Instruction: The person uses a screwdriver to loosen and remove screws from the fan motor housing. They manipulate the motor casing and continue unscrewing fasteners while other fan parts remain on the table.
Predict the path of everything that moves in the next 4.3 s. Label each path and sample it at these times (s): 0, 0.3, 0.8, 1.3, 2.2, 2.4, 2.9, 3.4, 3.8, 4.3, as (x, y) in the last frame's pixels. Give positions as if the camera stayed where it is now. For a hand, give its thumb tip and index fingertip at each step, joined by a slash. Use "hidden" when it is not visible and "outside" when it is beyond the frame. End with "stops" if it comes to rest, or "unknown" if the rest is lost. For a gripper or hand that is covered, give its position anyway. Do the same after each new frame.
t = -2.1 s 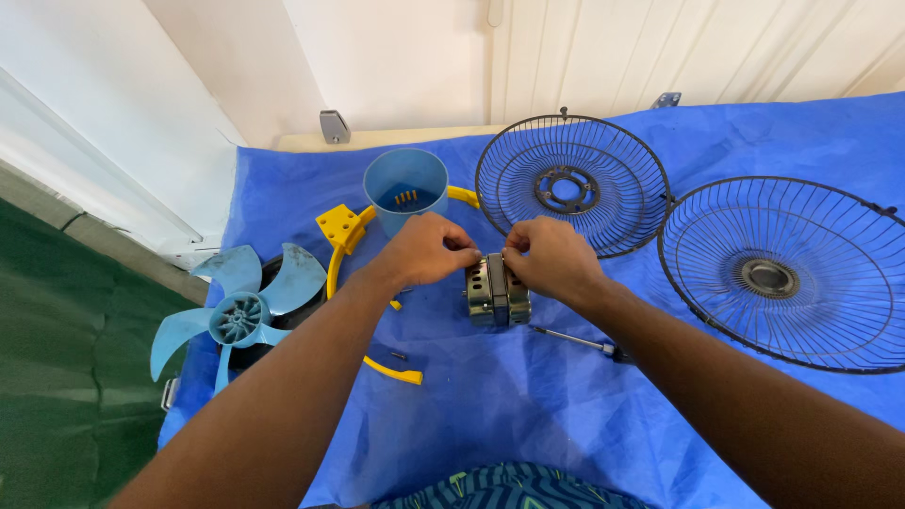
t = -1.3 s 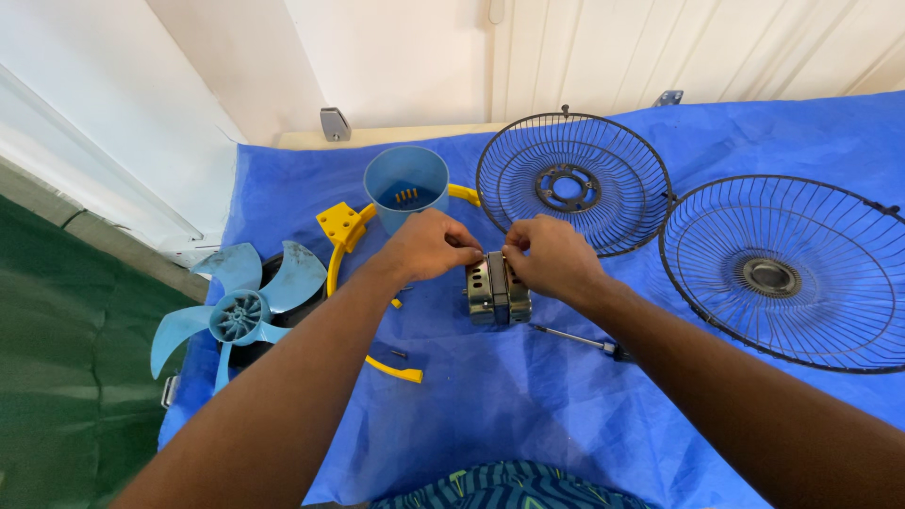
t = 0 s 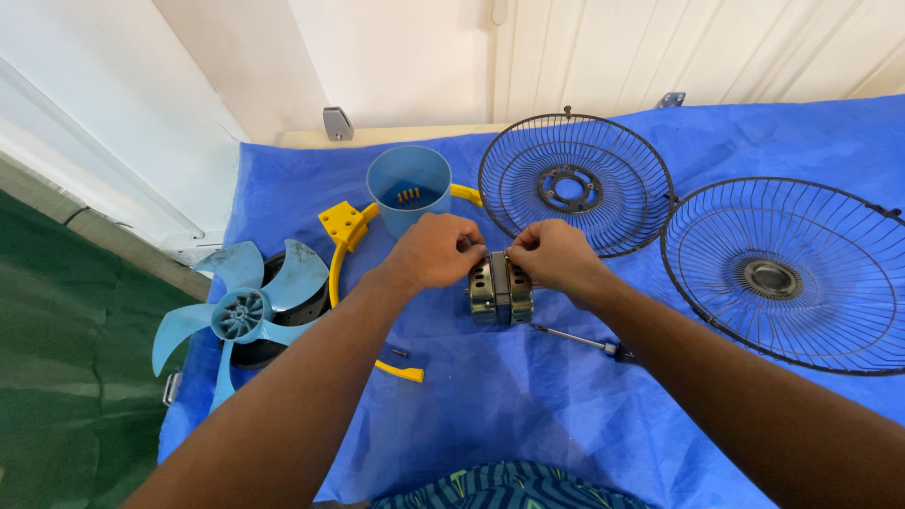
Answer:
right hand: (509, 254)/(512, 257) (510, 252)/(512, 254) (512, 251)/(512, 253) (514, 248)/(513, 246) (514, 253)/(514, 250) (511, 254)/(513, 255) (521, 258)/(514, 258) stops

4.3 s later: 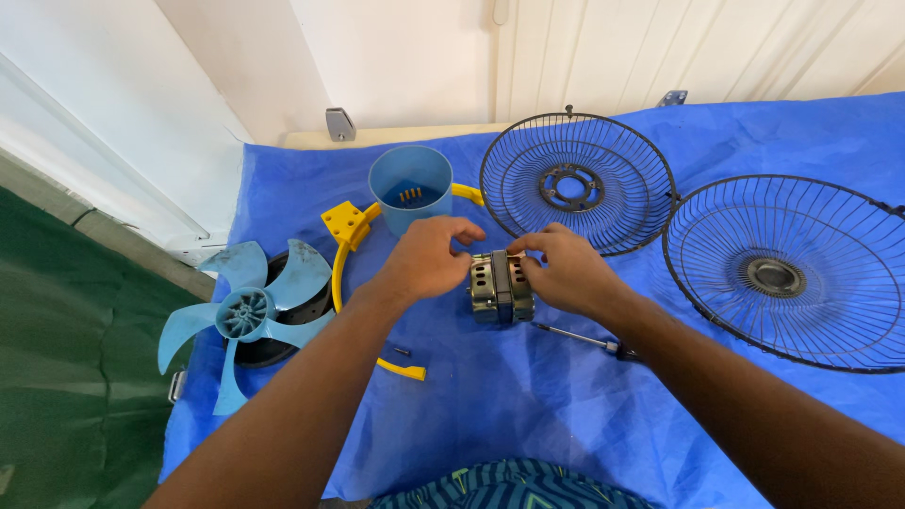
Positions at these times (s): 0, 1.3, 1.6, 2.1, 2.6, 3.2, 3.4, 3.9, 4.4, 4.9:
left hand: (466, 254)/(482, 234) (467, 262)/(484, 244) (468, 264)/(485, 251) (469, 273)/(485, 255) (468, 266)/(481, 239) (471, 274)/(485, 254) (466, 275)/(481, 251) (470, 279)/(483, 250) (485, 263)/(470, 224) (550, 284)/(464, 243)
right hand: (525, 263)/(513, 253) (515, 272)/(513, 253) (516, 268)/(513, 251) (512, 267)/(510, 246) (517, 258)/(517, 242) (512, 259)/(510, 251) (514, 261)/(513, 248) (510, 261)/(507, 249) (528, 278)/(544, 239) (543, 290)/(559, 270)

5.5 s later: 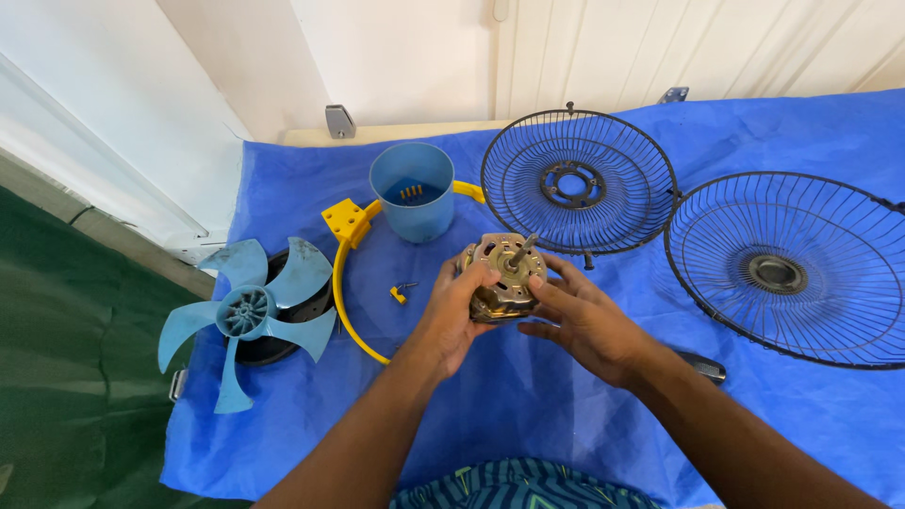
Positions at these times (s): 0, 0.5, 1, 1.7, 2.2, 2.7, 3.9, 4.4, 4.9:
metal fan motor: (502, 279) (496, 317) (492, 322) (490, 324) (491, 329) (494, 335) (496, 334) (495, 332) (490, 327)
black-handled screwdriver: (629, 349) (629, 349) (629, 349) (640, 358) (601, 265) (523, 272) (511, 277) (493, 273) (472, 269)
left hand: (490, 270)/(485, 253) (480, 303)/(493, 296) (471, 299)/(472, 302) (480, 288)/(478, 298) (477, 297)/(476, 304) (479, 306)/(469, 305) (480, 309)/(474, 308) (479, 306)/(472, 306) (472, 306)/(467, 308)
right hand: (536, 281)/(525, 257) (518, 310)/(507, 283) (508, 310)/(495, 289) (657, 380)/(653, 354) (621, 280)/(634, 251) (547, 281)/(538, 250) (528, 280)/(531, 246) (492, 277)/(490, 229) (471, 255)/(479, 220)

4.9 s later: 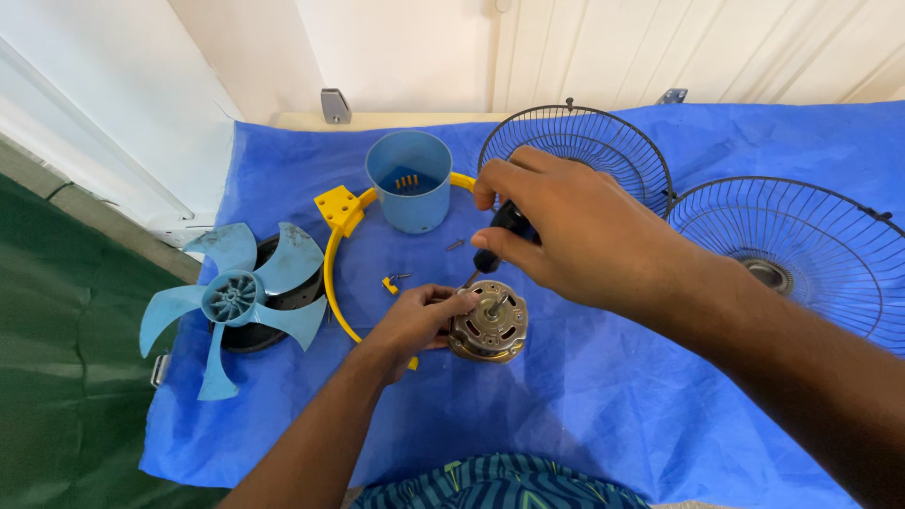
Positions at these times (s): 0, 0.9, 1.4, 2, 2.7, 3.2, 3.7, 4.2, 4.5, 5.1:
black-handled screwdriver: (491, 254) (459, 249) (445, 251) (439, 255) (422, 257) (421, 258) (402, 266) (409, 263) (402, 265) (400, 263)
left hand: (472, 299)/(466, 302) (466, 296)/(464, 314) (469, 304)/(455, 313) (470, 304)/(455, 315) (467, 306)/(454, 312) (462, 311)/(447, 299) (452, 312)/(465, 287) (452, 279)/(447, 229) (449, 267)/(459, 244) (441, 265)/(445, 239)
right hand: (479, 245)/(488, 209) (438, 234)/(440, 185) (447, 225)/(410, 190) (436, 230)/(406, 191) (434, 233)/(397, 199) (410, 223)/(439, 198) (436, 237)/(412, 196) (397, 243)/(410, 204) (406, 240)/(382, 188) (398, 244)/(388, 195)

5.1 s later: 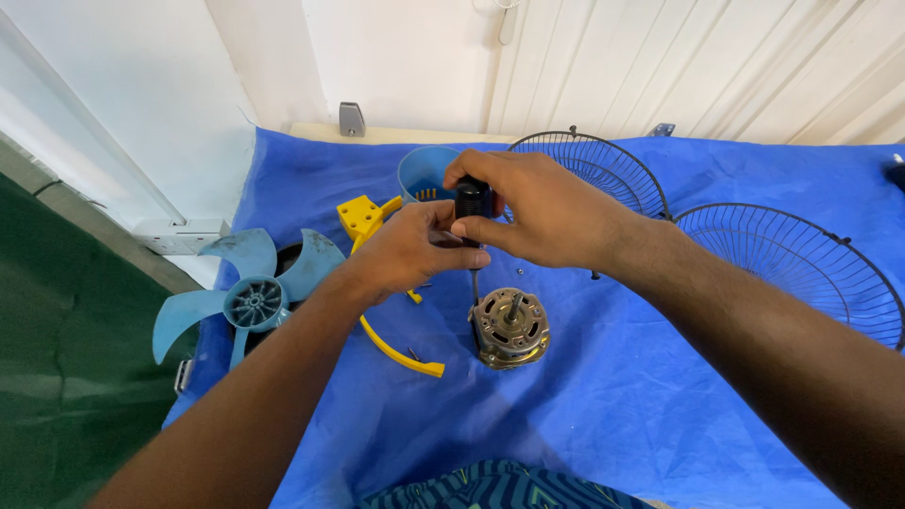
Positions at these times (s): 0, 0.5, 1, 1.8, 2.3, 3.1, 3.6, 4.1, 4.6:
left hand: (484, 261)/(485, 237) (490, 259)/(486, 226) (488, 260)/(491, 231) (492, 258)/(464, 235) (491, 258)/(483, 228) (500, 260)/(471, 235) (487, 261)/(482, 239) (483, 248)/(472, 224) (490, 257)/(473, 238)
right hand: (460, 234)/(451, 188) (463, 230)/(455, 190) (471, 226)/(447, 179) (469, 216)/(457, 168) (473, 216)/(456, 174) (484, 218)/(473, 175) (482, 218)/(464, 176) (487, 204)/(465, 155) (473, 215)/(476, 166)

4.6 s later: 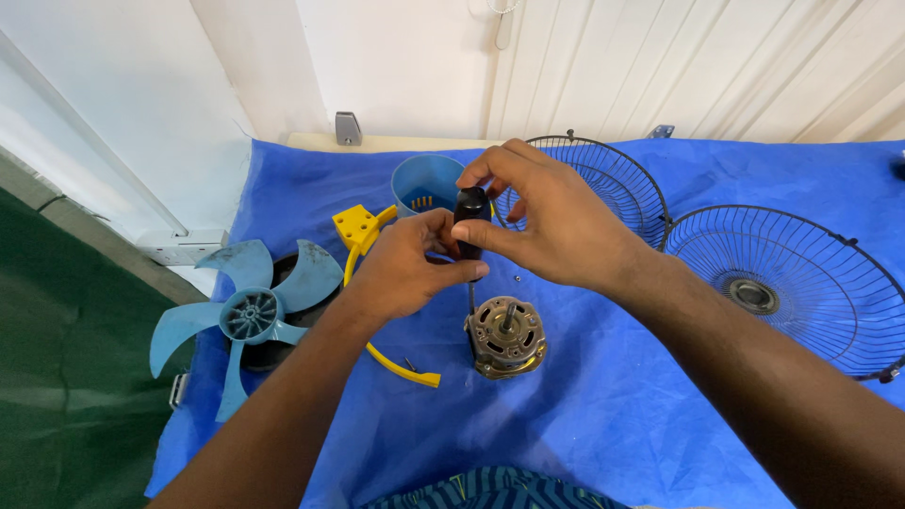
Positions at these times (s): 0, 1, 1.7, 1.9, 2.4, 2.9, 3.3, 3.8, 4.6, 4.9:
black-handled screwdriver: (471, 254) (471, 250) (473, 253) (474, 252) (479, 254) (482, 253) (485, 251) (472, 273) (474, 285) (483, 281)
left hand: (483, 272)/(465, 253) (483, 271)/(469, 241) (487, 270)/(477, 238) (469, 272)/(470, 243) (452, 308)/(456, 312) (463, 311)/(474, 320) (462, 317)/(471, 327) (460, 324)/(469, 335) (474, 324)/(485, 332) (469, 324)/(482, 332)
right hand: (463, 234)/(465, 183) (457, 233)/(468, 192) (450, 235)/(471, 191) (462, 222)/(458, 179) (452, 224)/(477, 180) (460, 225)/(475, 182) (469, 212)/(484, 176) (460, 249)/(457, 202) (472, 269)/(471, 221) (478, 262)/(488, 211)

